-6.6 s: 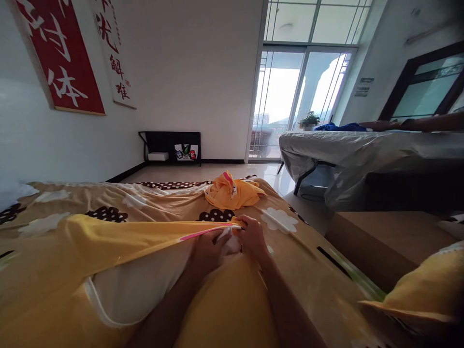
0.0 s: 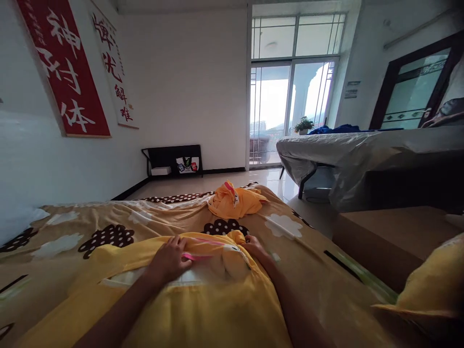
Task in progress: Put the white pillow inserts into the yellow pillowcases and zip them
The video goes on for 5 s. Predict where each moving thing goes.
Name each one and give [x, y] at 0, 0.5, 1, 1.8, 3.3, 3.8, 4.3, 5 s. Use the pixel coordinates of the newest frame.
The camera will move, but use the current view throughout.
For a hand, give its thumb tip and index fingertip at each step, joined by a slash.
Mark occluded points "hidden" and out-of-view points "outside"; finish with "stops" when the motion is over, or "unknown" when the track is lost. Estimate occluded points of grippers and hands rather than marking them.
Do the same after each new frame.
yellow rabbit-print pillowcase: [181, 295] [172, 300] outside [219, 314] [178, 321] [187, 287] [194, 263] [177, 277]
left hand: [190, 258]/[189, 246] [154, 255]/[160, 260] [123, 315]/[121, 333] [196, 227]/[190, 236] [163, 206]/[155, 217] [175, 207]/[169, 215] [180, 222]/[178, 229] [202, 255]/[207, 246]
right hand: [239, 244]/[242, 243] [248, 226]/[250, 224] unknown

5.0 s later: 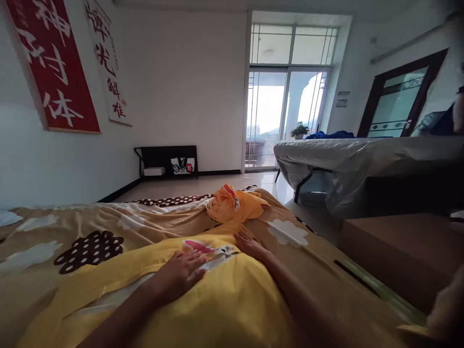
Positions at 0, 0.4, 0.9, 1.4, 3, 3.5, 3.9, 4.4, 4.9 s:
yellow rabbit-print pillowcase: [174, 295] [169, 312] [170, 330] outside [149, 337] [118, 338] [131, 329] [151, 327] [158, 326]
left hand: [206, 270]/[210, 258] [147, 308]/[156, 278] [139, 316]/[153, 288] [140, 315]/[151, 290] unknown
right hand: [235, 243]/[234, 234] [305, 347]/[285, 313] [288, 317]/[286, 316] [292, 307]/[294, 315] [296, 307]/[295, 299] [274, 287]/[267, 274] [263, 270]/[268, 276] [273, 280]/[272, 279] [279, 270]/[278, 274]

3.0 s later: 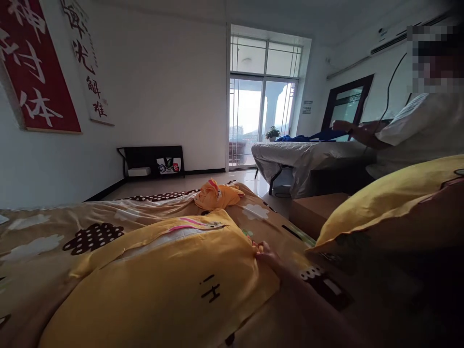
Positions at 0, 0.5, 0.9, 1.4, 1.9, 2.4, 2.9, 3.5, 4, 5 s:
yellow rabbit-print pillowcase: [160, 280] [137, 285] [145, 279] [163, 268] [167, 268] stops
right hand: [254, 250]/[255, 248] [243, 245]/[240, 238] [237, 236]/[240, 239] [242, 239]/[242, 239] [247, 234]/[247, 237] [241, 238]/[243, 243] [244, 235]/[243, 239] [237, 238]/[242, 244] [238, 244]/[239, 246] [239, 241]/[241, 246]

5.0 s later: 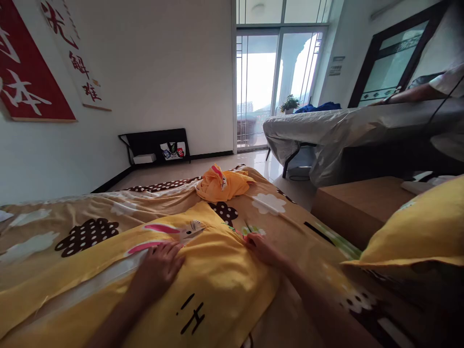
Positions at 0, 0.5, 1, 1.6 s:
right hand: [246, 243]/[249, 248] [250, 244]/[252, 245] [250, 244]/[255, 246] [250, 237]/[250, 237]

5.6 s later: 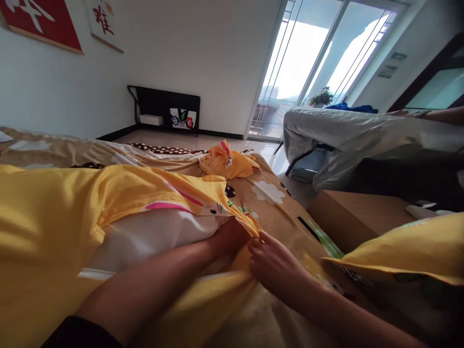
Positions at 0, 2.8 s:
right hand: [252, 261]/[255, 270] [265, 259]/[265, 266]

